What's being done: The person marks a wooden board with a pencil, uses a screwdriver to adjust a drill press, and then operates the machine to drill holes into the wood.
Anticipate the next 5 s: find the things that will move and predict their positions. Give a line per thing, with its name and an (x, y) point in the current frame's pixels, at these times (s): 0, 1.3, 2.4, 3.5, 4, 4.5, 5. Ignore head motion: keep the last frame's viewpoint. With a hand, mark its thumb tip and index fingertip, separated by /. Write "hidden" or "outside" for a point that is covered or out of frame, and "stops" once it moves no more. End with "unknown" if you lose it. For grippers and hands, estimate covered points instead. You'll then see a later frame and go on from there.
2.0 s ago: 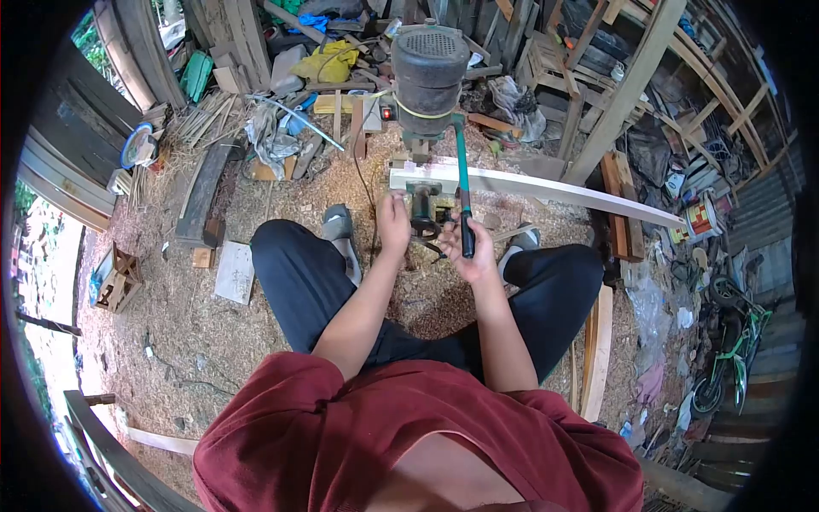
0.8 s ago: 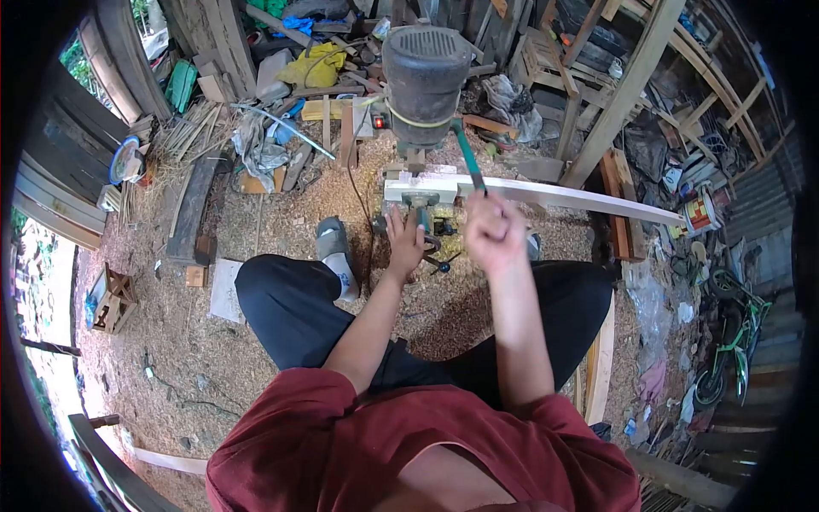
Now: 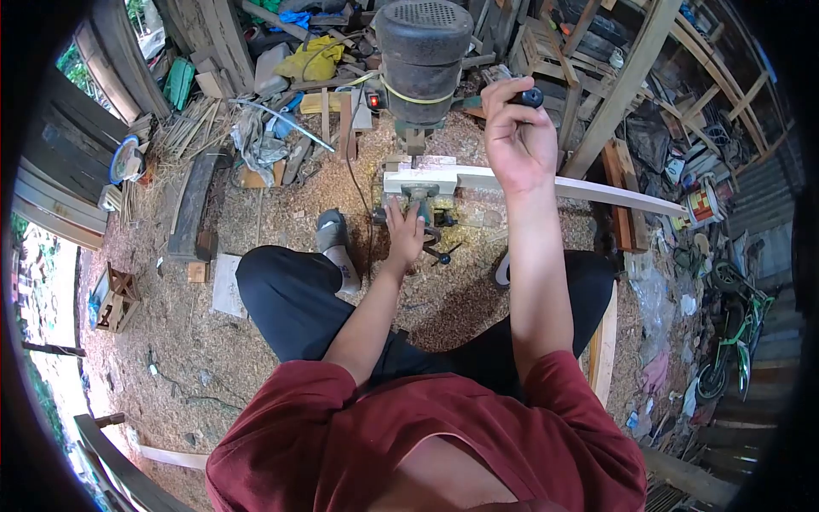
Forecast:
thin flat wooden stick: hidden (502, 225) (512, 224) (410, 195) (443, 192) (439, 195) (453, 185)
left hand: (422, 219)/(419, 203) (400, 234)/(405, 225) (447, 224)/(458, 213) (378, 233)/(379, 224) (376, 232)/(376, 217) (381, 236)/(382, 221) (384, 234)/(385, 219)
right hand: (522, 90)/(521, 85) (440, 243)/(442, 249) (491, 236)/(495, 237) (436, 223)/(435, 206) (448, 226)/(449, 206) (442, 226)/(440, 207) (457, 215)/(459, 197)

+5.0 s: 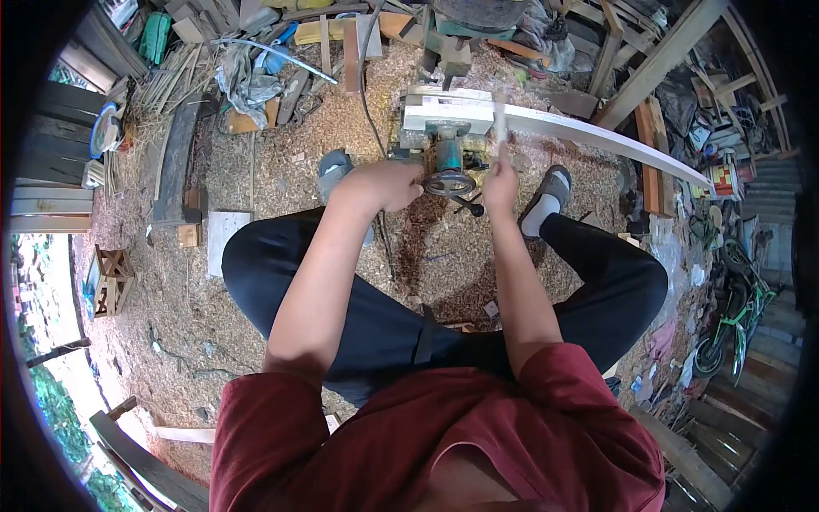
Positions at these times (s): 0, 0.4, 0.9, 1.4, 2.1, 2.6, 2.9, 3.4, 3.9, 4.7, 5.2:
thin flat wooden stick: (499, 128) (487, 127) (469, 131) (482, 139) (467, 145) (499, 170) (495, 177) stops
black crank handle with knob: (475, 209) (475, 209) (475, 209) (475, 209) (475, 209) (475, 209) (470, 210) (461, 205) (464, 208) (455, 207) (455, 207)
left hand: (418, 190)/(416, 168) (417, 194)/(415, 174) (419, 195)/(417, 173) (428, 197)/(426, 175) (434, 197)/(433, 171) (431, 188)/(427, 177) (430, 184)/(425, 181) (429, 182)/(427, 177) (428, 183)/(422, 182) (424, 185)/(424, 178) (424, 184)/(425, 176)
right hand: (495, 162)/(498, 141) (479, 164)/(477, 144) (481, 171)/(480, 151) (482, 176)/(482, 155) (486, 180)/(486, 157) (482, 193)/(487, 186) (469, 196)/(463, 201) (456, 198)/(457, 202) (463, 196)/(452, 198) (451, 191)/(442, 195) (451, 191)/(441, 192)

